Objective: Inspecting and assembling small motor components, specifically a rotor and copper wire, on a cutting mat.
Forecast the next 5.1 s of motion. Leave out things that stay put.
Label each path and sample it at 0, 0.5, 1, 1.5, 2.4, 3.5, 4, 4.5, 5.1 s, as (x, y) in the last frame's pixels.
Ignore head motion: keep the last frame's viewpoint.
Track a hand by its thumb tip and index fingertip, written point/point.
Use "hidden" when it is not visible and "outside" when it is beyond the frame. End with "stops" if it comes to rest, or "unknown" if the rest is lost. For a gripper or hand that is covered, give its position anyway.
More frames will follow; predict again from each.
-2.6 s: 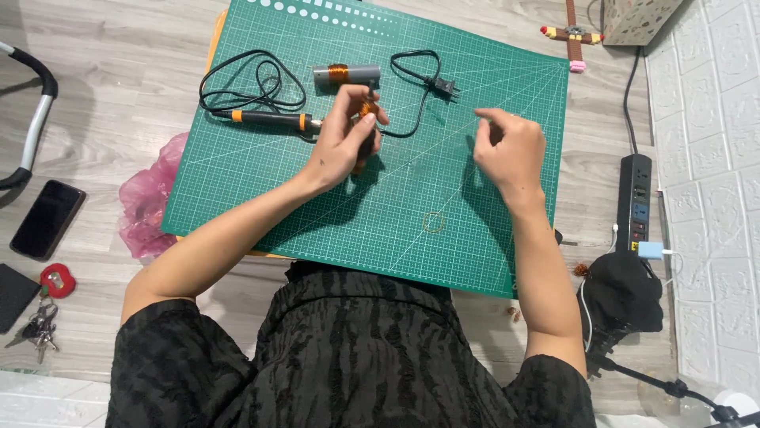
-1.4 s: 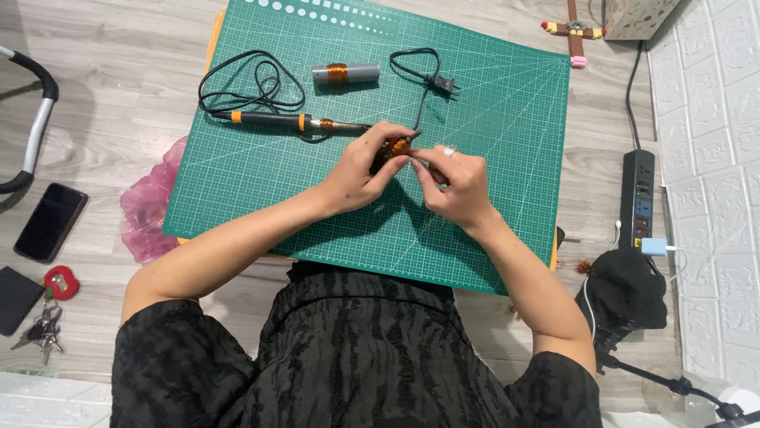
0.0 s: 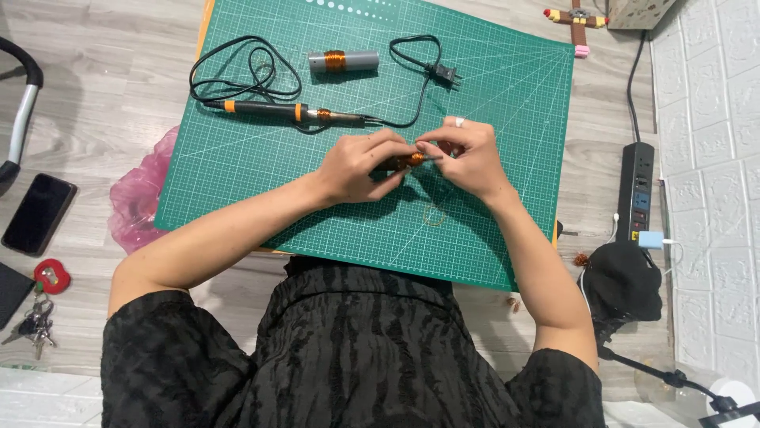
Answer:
dark-handled tool with copper coil: (395, 162) (391, 152) (399, 166) (389, 138) (401, 174) (397, 148) (399, 159) (398, 158) (396, 154)
thin copper wire strand: (419, 146) (416, 146) (422, 140) (413, 146) (423, 137) (425, 141) (428, 139) (433, 138) (436, 139)
left hand: (405, 169)/(416, 154) (400, 155)/(403, 135) (406, 169)/(420, 156) (401, 143)/(404, 120) (408, 175)/(425, 155) (406, 153)/(412, 133) (407, 167)/(417, 138) (412, 164)/(417, 146) (411, 161)/(414, 144)
right hand: (418, 145)/(418, 145) (423, 144)/(419, 149) (423, 138)/(422, 137) (416, 145)/(413, 146) (424, 135)/(422, 133) (428, 140)/(420, 144) (431, 139)/(426, 142) (439, 135)/(433, 136) (439, 133)/(434, 135)

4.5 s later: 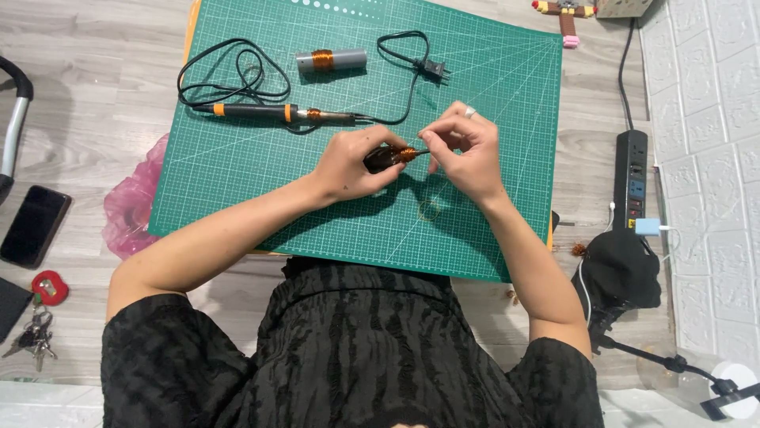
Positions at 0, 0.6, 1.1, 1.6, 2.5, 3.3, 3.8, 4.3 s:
dark-handled tool with copper coil: (387, 157) (385, 153) (360, 118) (383, 152) (372, 143) (368, 134) (369, 136) (358, 126)
thin copper wire strand: (420, 136) (424, 137) (398, 145) (411, 149) (405, 148) (384, 151) (392, 149) (381, 164)
left hand: (401, 162)/(405, 144) (401, 159)/(403, 142) (375, 114)/(370, 103) (400, 156)/(395, 140) (399, 152)/(397, 133) (394, 137)/(387, 116) (389, 127)/(389, 125) (362, 114)/(377, 123)
right hand: (426, 132)/(420, 134) (427, 130)/(421, 133) (418, 146)/(400, 139) (414, 150)/(406, 150) (411, 147)/(406, 148) (386, 171)/(376, 155) (394, 156)/(396, 147) (388, 170)/(389, 172)

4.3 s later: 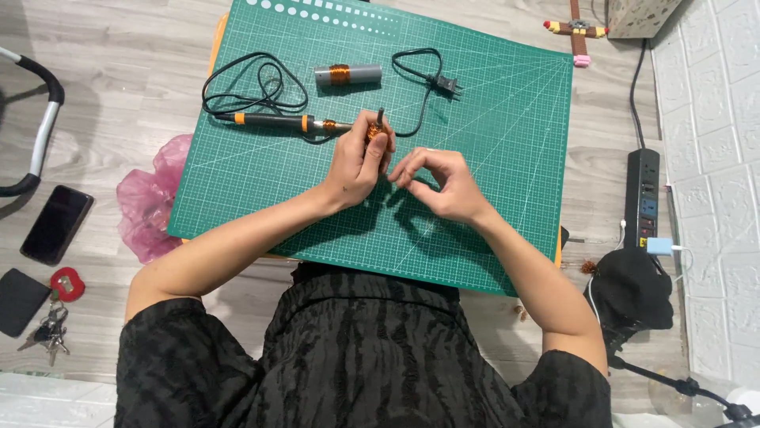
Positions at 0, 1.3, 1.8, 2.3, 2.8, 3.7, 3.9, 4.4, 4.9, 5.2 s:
dark-handled tool with copper coil: (375, 141) (350, 119) (362, 129) (352, 125) (350, 122) (327, 111) (336, 112) (353, 133) (364, 139) (354, 126)
thin copper wire strand: (395, 178) (381, 186) (439, 147) (380, 196) (386, 198) (386, 194) (382, 208) (464, 131) (388, 168) (377, 180)
left hand: (380, 131)/(393, 139) (344, 95)/(355, 86) (363, 108)/(371, 99) (340, 95)/(350, 88) (338, 94)/(349, 90) (312, 82)/(322, 76) (321, 84)/(329, 77) (350, 102)/(360, 94) (365, 114)/(376, 106) (345, 98)/(356, 90)
right hand: (402, 184)/(403, 187) (393, 192)/(388, 176) (456, 149)/(456, 154) (388, 203)/(380, 189) (393, 200)/(389, 187) (390, 192)/(390, 195) (387, 211)/(382, 207) (472, 123)/(473, 126) (392, 175)/(389, 164) (386, 184)/(378, 179)

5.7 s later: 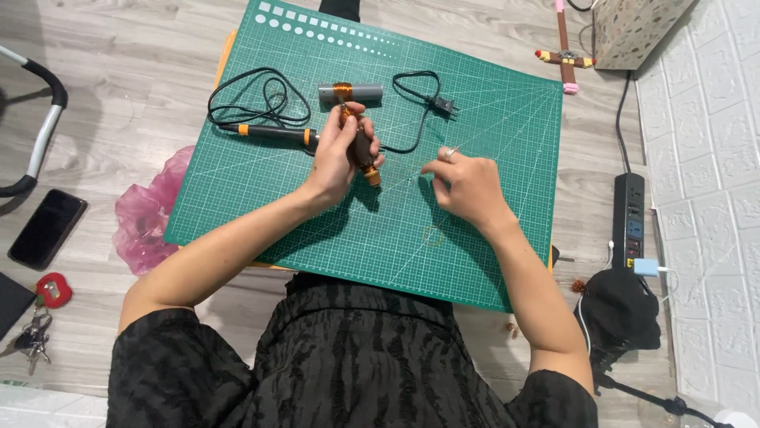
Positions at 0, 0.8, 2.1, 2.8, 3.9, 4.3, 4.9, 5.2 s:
dark-handled tool with copper coil: (360, 145) (330, 119) (395, 174) (391, 167) (388, 175) (394, 173) (397, 190) (389, 162)
thin copper wire strand: (422, 174) (407, 192) (412, 172) (411, 178) (414, 176) (412, 178) (424, 170) (412, 171)
left hand: (347, 115)/(357, 105) (320, 98)/(324, 85) (401, 174)/(417, 160) (409, 172)/(415, 150) (410, 187)/(411, 170) (405, 178)/(406, 162) (405, 197)/(415, 166) (409, 174)/(409, 150)
right hand: (436, 175)/(426, 173) (424, 199)/(407, 197) (416, 176)/(412, 156) (419, 180)/(414, 179) (415, 176)/(414, 180) (419, 178)/(419, 179) (426, 165)/(426, 167) (418, 174)/(416, 177)

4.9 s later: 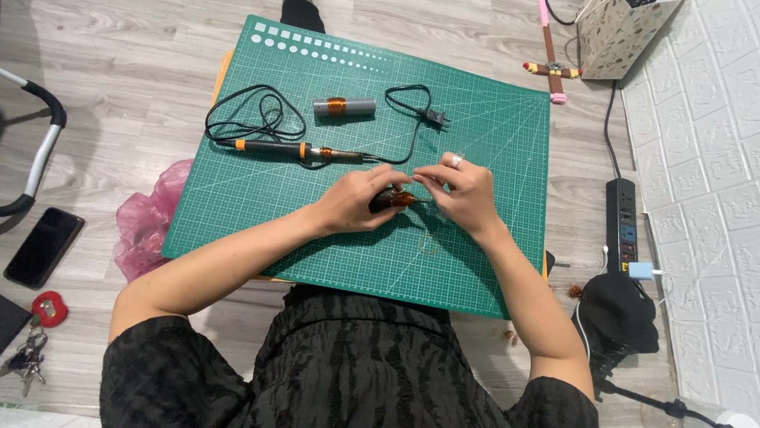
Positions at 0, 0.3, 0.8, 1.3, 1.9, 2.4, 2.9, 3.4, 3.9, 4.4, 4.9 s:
dark-handled tool with copper coil: (389, 199) (380, 172) (389, 191) (388, 182) (385, 177) (391, 197) (392, 212) (377, 173) (382, 174) (379, 181) (380, 185)
thin copper wire strand: (414, 178) (403, 180) (408, 186) (411, 185) (399, 196) (420, 178) (411, 181) (398, 185) (393, 190) (406, 180) (414, 184)
left hand: (398, 205)/(406, 175) (400, 182)/(400, 160) (402, 197)/(404, 177) (405, 192)/(409, 171) (399, 183)/(399, 164) (404, 202)/(413, 179) (408, 208)/(417, 203) (399, 177)/(394, 158) (401, 178)/(401, 157) (398, 174)/(399, 170) (400, 180)/(397, 180)
right hand: (416, 173)/(417, 176) (409, 183)/(407, 186) (415, 180)/(417, 186) (412, 184)/(408, 184) (410, 191)/(402, 197) (428, 175)/(418, 180) (415, 179)/(412, 179) (402, 188)/(397, 188) (399, 198)/(391, 193) (408, 183)/(405, 180) (414, 183)/(414, 175)

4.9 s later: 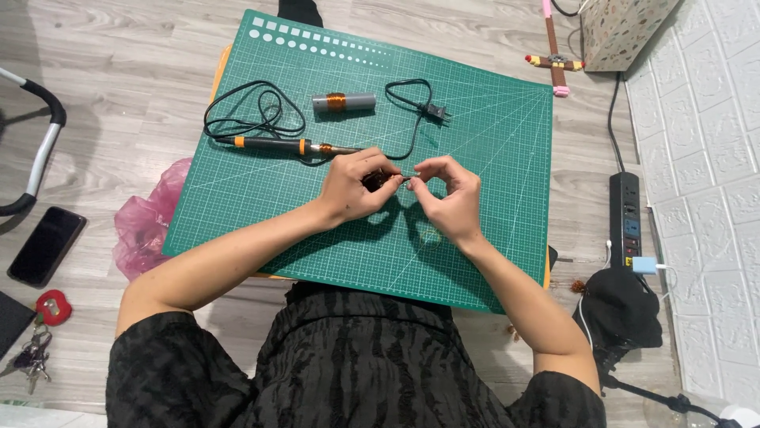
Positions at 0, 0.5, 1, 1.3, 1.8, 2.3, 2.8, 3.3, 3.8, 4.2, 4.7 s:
dark-handled tool with copper coil: (378, 181) (386, 197) (387, 206) (387, 210) (370, 164) (374, 156) (380, 160) (370, 154) (368, 163) (355, 154) (349, 153)
thin copper wire strand: (412, 178) (418, 178) (411, 183) (414, 179) (392, 177) (397, 177) (402, 176) (400, 173) (391, 183) (376, 200) (408, 177)
left hand: (398, 174)/(395, 175) (405, 197)/(402, 193) (408, 211)/(403, 201) (406, 224)/(407, 207) (391, 163)/(388, 148) (376, 156)/(392, 133) (395, 168)/(397, 132) (382, 148)/(394, 147) (367, 141)/(383, 161) (332, 115)/(355, 132) (333, 116)/(353, 131)
right hand: (412, 178)/(412, 170) (425, 167)/(417, 181) (412, 184)/(405, 178) (413, 178)/(408, 169) (396, 180)/(388, 174) (401, 179)/(397, 176) (404, 177)/(399, 170) (402, 174)/(406, 170) (390, 182)/(398, 179) (379, 203)/(381, 176) (403, 180)/(414, 150)

